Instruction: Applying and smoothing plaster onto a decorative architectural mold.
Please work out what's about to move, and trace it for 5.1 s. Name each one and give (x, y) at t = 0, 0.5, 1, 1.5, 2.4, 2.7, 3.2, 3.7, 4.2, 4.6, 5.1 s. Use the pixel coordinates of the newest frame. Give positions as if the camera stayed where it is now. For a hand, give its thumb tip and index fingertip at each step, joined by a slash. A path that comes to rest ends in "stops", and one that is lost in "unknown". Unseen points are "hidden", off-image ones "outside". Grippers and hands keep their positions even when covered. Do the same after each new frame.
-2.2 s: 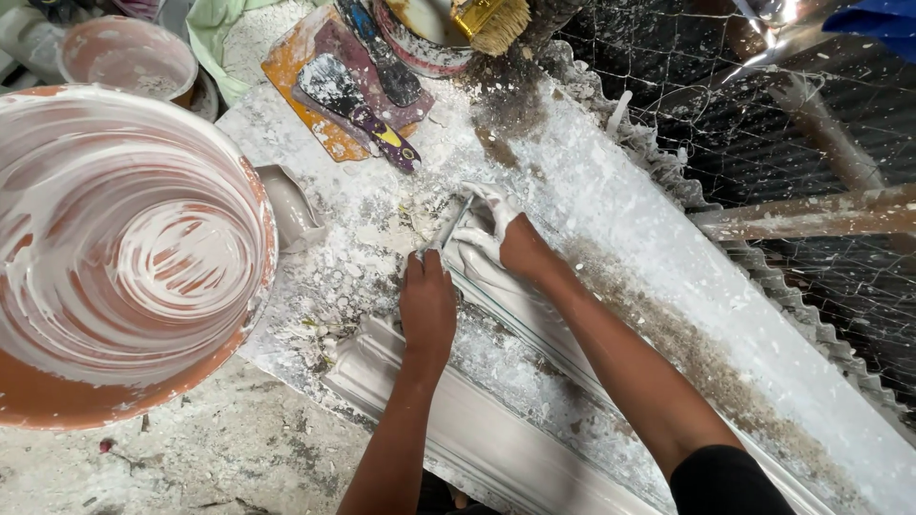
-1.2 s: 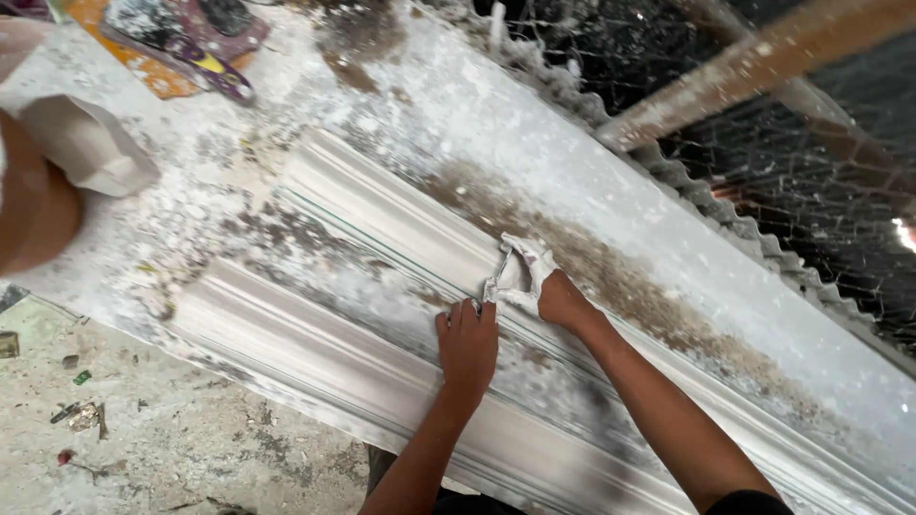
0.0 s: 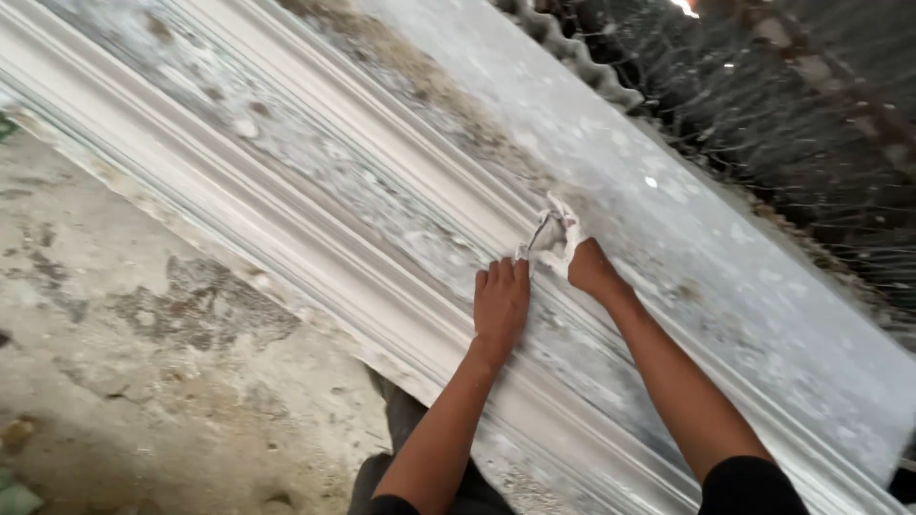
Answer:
blue plaster profile scraper: (537, 235) (697, 362) (806, 449) (877, 512) outside outside outside outside outside outside outside
left hand: (519, 284)/(521, 263) (674, 408)/(678, 387) (811, 503)/(809, 489) outside outside outside outside outside outside outside outside
right hand: (538, 254)/(557, 201) (695, 380)/(711, 331) (813, 459)/(813, 419) (859, 512)/(876, 483) outside outside (802, 397)/(811, 388) (611, 245)/(621, 236) outside outside outside

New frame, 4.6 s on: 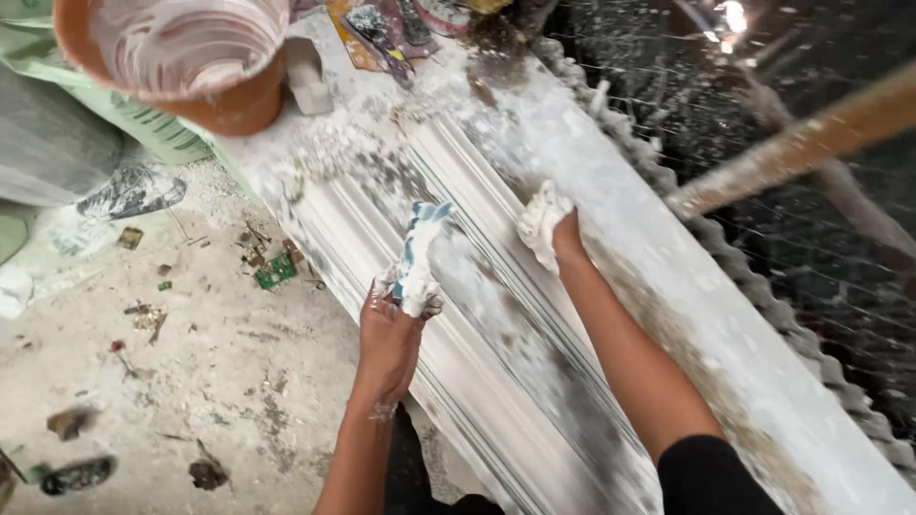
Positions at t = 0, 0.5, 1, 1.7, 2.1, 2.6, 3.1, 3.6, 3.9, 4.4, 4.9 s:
blue plaster profile scraper: (419, 249) (358, 121) (388, 92) (424, 137) (428, 130) (427, 130) (456, 168) (551, 283) (617, 356) outside outside
left hand: (417, 291)/(410, 266) (352, 150)/(350, 139) (381, 133)/(370, 114) (414, 167)/(409, 148) (415, 168)/(413, 150) (413, 170)/(409, 152) (441, 206)/(441, 193) (522, 319)/(528, 309) (590, 414)/(595, 389) outside outside
right hand: (556, 195)/(547, 207) (470, 100)/(461, 110) (465, 135)/(459, 146) (438, 162)/(434, 149) (424, 139)/(439, 98) (425, 136)/(446, 99) (452, 183)/(474, 140) (542, 300)/(568, 257) (612, 386)/(642, 337) outside outside

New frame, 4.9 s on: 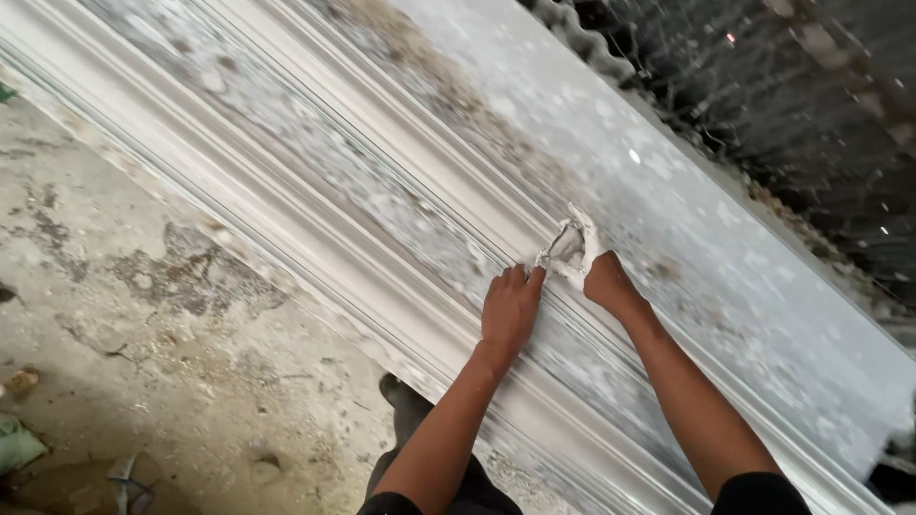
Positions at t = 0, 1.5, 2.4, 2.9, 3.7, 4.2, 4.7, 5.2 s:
blue plaster profile scraper: (554, 242) outside outside outside outside outside outside outside
left hand: (529, 291)/(539, 269) outside outside outside outside outside outside outside
right hand: (551, 262)/(573, 204) outside/(880, 510) outside outside outside outside outside outside

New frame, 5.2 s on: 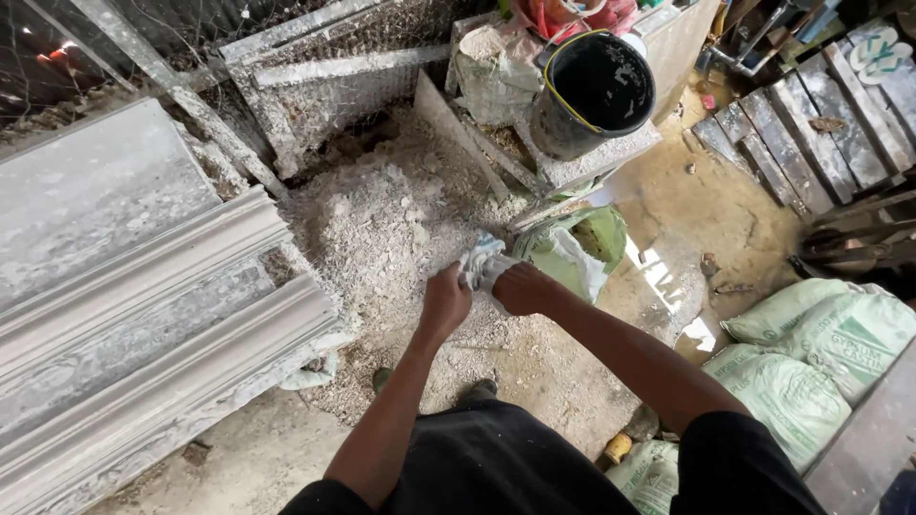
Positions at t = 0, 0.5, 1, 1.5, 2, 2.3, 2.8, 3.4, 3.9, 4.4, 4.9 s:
blue plaster profile scraper: (479, 259) (489, 259) (445, 261) (412, 274) (410, 282) (397, 290) (377, 313) (429, 383) (450, 390) (439, 420) (469, 358)
left hand: (465, 280)/(464, 269) (479, 287)/(481, 270) (425, 286)/(386, 251) (398, 297)/(354, 272) (397, 301)/(364, 286) (388, 307)/(343, 295) (364, 339)/(367, 336) (414, 395)/(416, 394) (439, 410)/(443, 404) (435, 435)/(438, 429) (460, 376)/(463, 371)
right hand: (497, 284)/(482, 261) (492, 280)/(484, 267) (444, 270)/(448, 258) (476, 274)/(462, 274) (459, 195)/(459, 205) (478, 242)/(473, 243) (527, 395)/(517, 390) outside outside outside/(639, 512) (638, 396)/(624, 388)

